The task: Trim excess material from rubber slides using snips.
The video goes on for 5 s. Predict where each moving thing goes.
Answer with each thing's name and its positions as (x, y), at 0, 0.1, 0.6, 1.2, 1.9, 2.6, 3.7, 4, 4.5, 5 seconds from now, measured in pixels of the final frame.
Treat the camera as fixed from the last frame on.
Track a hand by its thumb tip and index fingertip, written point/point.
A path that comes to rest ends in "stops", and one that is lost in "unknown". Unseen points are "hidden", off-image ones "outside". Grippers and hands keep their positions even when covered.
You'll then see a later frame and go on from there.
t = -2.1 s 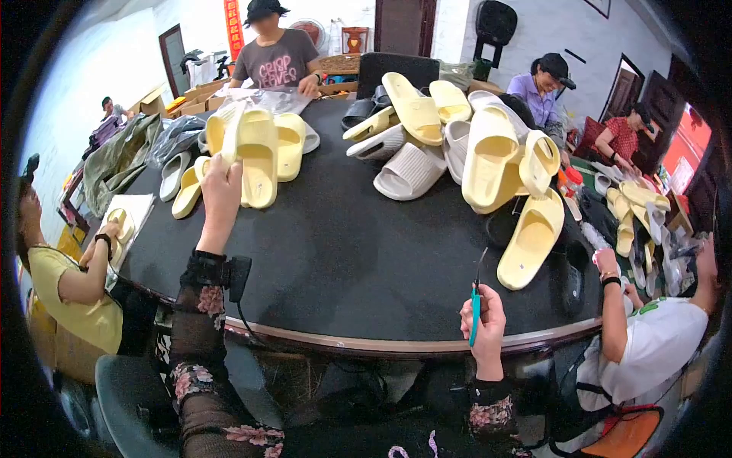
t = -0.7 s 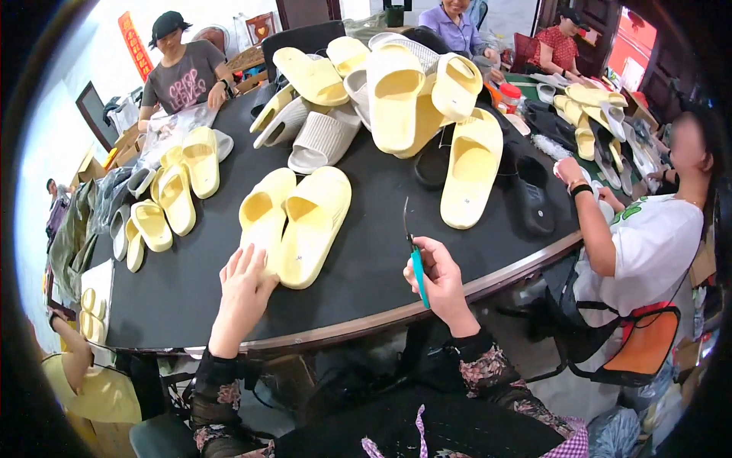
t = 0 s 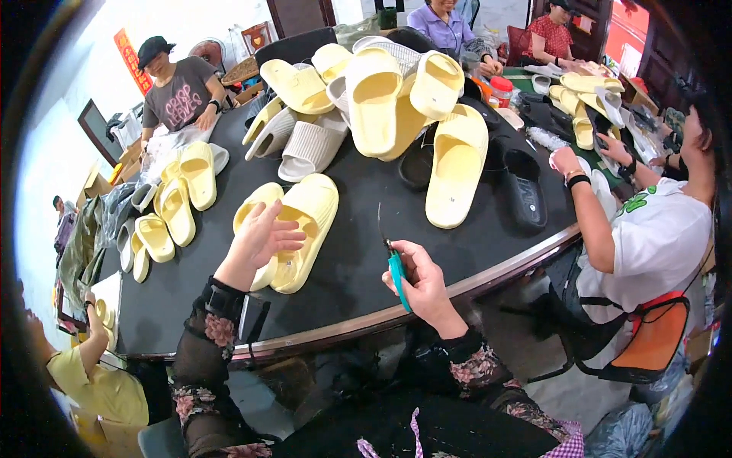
teal-handled snips: (395, 263) (391, 264) (392, 265) (394, 262) (403, 349) (388, 345) (387, 317) (381, 295) (367, 280) (368, 273)
pair of yellow slides: (287, 232) (287, 232) (270, 224) (303, 289) stops
left hand: (278, 201)/(283, 206) (279, 198)/(283, 202) (260, 207)/(266, 203) (302, 302)/(297, 277) (307, 296)/(297, 268) (306, 299)/(295, 270) (310, 308)/(295, 276) (313, 315)/(300, 280) stops
right hand: (386, 275)/(391, 245) (385, 275)/(390, 245) (382, 277)/(388, 246) (385, 272)/(391, 244) (396, 363)/(392, 328) (380, 359)/(383, 332) (381, 335)/(386, 299) (384, 311)/(387, 279) (373, 295)/(375, 267) (370, 287)/(373, 259)

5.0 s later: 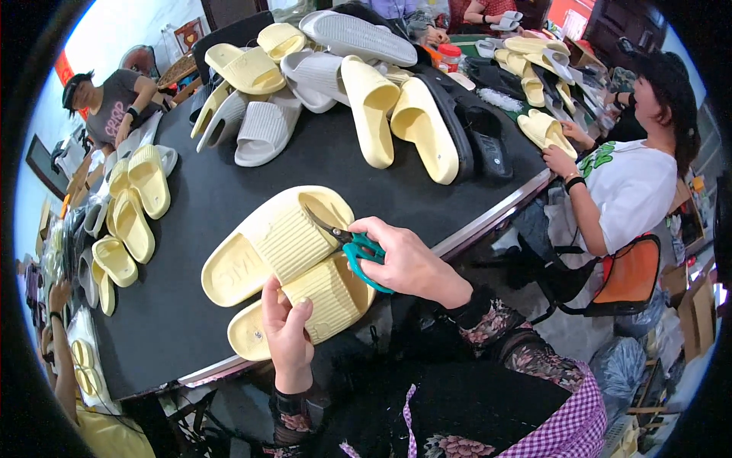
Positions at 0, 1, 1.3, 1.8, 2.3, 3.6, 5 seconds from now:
teal-handled snips: (356, 245) (367, 228) (380, 219) (386, 214) (384, 219) (389, 221) (396, 220)
pair of yellow slides: (289, 273) (290, 275) (289, 274) (275, 254) (286, 112) (346, 109) (345, 110)
left hand: (304, 303)/(281, 268) (303, 302)/(276, 269) (303, 301)/(278, 270) (281, 273)/(257, 241) (297, 123)/(279, 95) (322, 124)/(311, 101) (148, 236)/(136, 243)
right hand: (361, 259)/(358, 229) (368, 240)/(368, 210) (381, 229)/(383, 204) (384, 228)/(388, 201) (385, 231)/(387, 202) (386, 231)/(389, 206) (393, 232)/(396, 204)

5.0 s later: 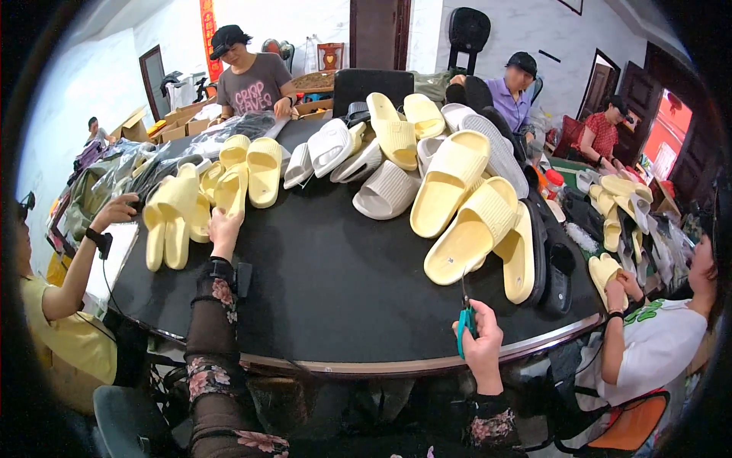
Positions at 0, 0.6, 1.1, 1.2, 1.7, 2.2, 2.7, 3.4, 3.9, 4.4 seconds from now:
teal-handled snips: (465, 316) (465, 318) (467, 320) (466, 319) (464, 317) (465, 318) (462, 319) (461, 320) (466, 340) (436, 395)
pair of yellow slides: (246, 181) (257, 167) (331, 184) (327, 208) (302, 260) (300, 262) (311, 263) (368, 287) (360, 323) (360, 324)
left hand: (238, 214)/(223, 212) (220, 202)/(223, 196) (190, 258)/(216, 227) (187, 279)/(211, 241) (252, 284)/(247, 267) (261, 294)/(254, 268) (300, 241)/(296, 239) (357, 278)/(363, 267) (370, 336)/(361, 304) (374, 340)/(363, 307)
right hand: (458, 324)/(471, 304) (459, 324)/(470, 303) (459, 325)/(471, 304) (459, 325)/(470, 304) (456, 326)/(469, 303) (457, 326)/(470, 303) (456, 327)/(468, 304) (455, 327)/(469, 305) (453, 346)/(464, 320) (428, 408)/(429, 379)

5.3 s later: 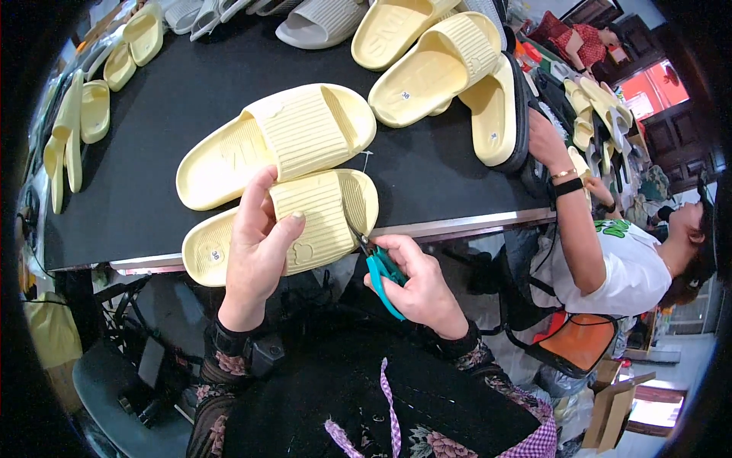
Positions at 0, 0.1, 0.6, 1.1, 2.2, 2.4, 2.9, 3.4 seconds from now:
teal-handled snips: (376, 262) (376, 261) (379, 247) (398, 224) (391, 187) (395, 188) (387, 180) (404, 196)
left hand: (297, 216)/(280, 166) (297, 216)/(280, 166) (300, 222)/(285, 170) (301, 234)/(288, 177) (304, 244)/(296, 186) (305, 244)/(297, 185) (300, 245)/(291, 186) (292, 230)/(274, 175)
right hand: (370, 278)/(378, 243) (374, 275)/(379, 242) (375, 267)/(386, 228) (393, 241)/(406, 203) (395, 203)/(404, 166) (397, 203)/(404, 167) (388, 199)/(398, 160) (400, 209)/(413, 176)

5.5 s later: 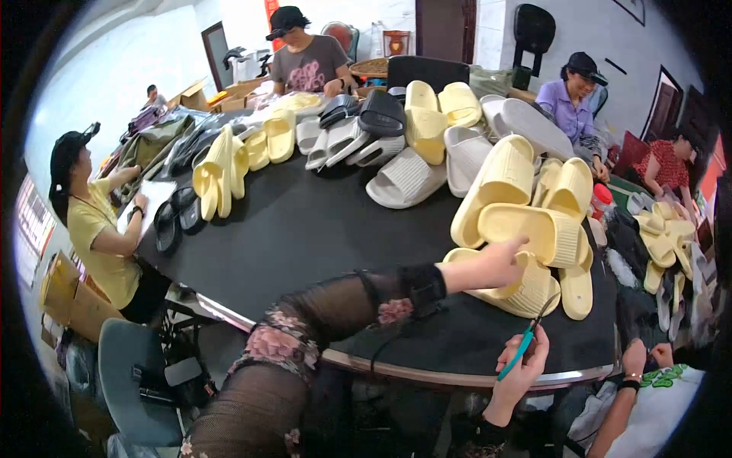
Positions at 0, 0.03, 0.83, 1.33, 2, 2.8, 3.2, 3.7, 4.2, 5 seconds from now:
teal-handled snips: (526, 338) (526, 339) (540, 332) (458, 269) (535, 246) (354, 255) (364, 258) (362, 256) (379, 241) (367, 242)
pair of yellow slides: (216, 174) (216, 174) (216, 174) (216, 174) (216, 174) (216, 174) (216, 174) (221, 168) (243, 199) (279, 265)
left hand: (516, 267)/(523, 240) (508, 263)/(515, 237) (215, 260)/(212, 245) (219, 289)/(213, 278) (190, 299)/(191, 287) (189, 309)/(190, 298) (188, 234)/(187, 222) (240, 199)/(223, 187) (245, 244)/(240, 226) (276, 248)/(266, 237)
right hand: (516, 340)/(534, 324) (516, 340)/(534, 324) (531, 327)/(546, 309) (440, 272)/(459, 246) (520, 254)/(530, 216) (343, 267)/(350, 244) (354, 266)/(361, 247) (354, 263)/(360, 245) (370, 248)/(379, 232) (360, 245)/(368, 230)

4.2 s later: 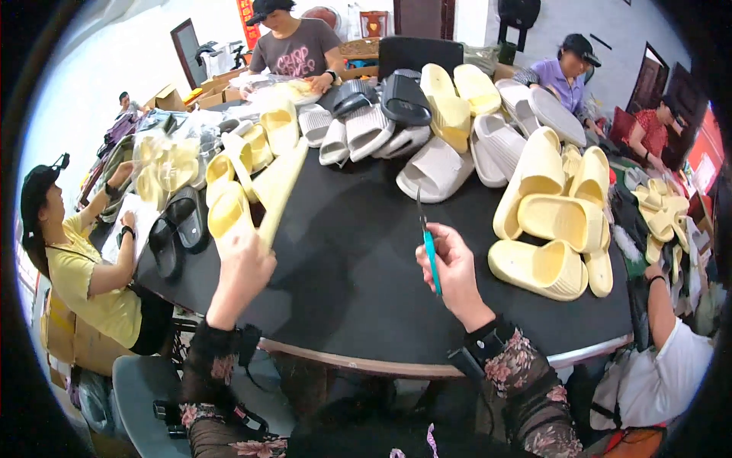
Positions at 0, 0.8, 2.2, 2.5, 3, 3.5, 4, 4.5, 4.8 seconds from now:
teal-handled snips: (428, 240) (415, 243) (411, 240) (409, 242) (420, 234) (416, 243) (410, 252) stops
pair of yellow slides: (254, 206) (310, 277) (334, 242) (339, 243) (370, 203) (337, 186) (343, 185) (355, 191) (357, 191)
left hand: (265, 258)/(255, 238) (308, 260)/(290, 248) (328, 230)/(318, 212) (342, 232)/(349, 219) (373, 199)/(367, 181) (339, 195)/(324, 172) (340, 200)/(329, 172) (351, 208)/(344, 178) (353, 210)/(348, 180)
right hand: (421, 250)/(424, 230) (410, 248)/(413, 230) (405, 248)/(413, 230) (406, 248)/(410, 231) (414, 241)/(420, 223) (410, 256)/(420, 229) (410, 266)/(414, 240) (407, 263)/(414, 239) (407, 260)/(418, 236)

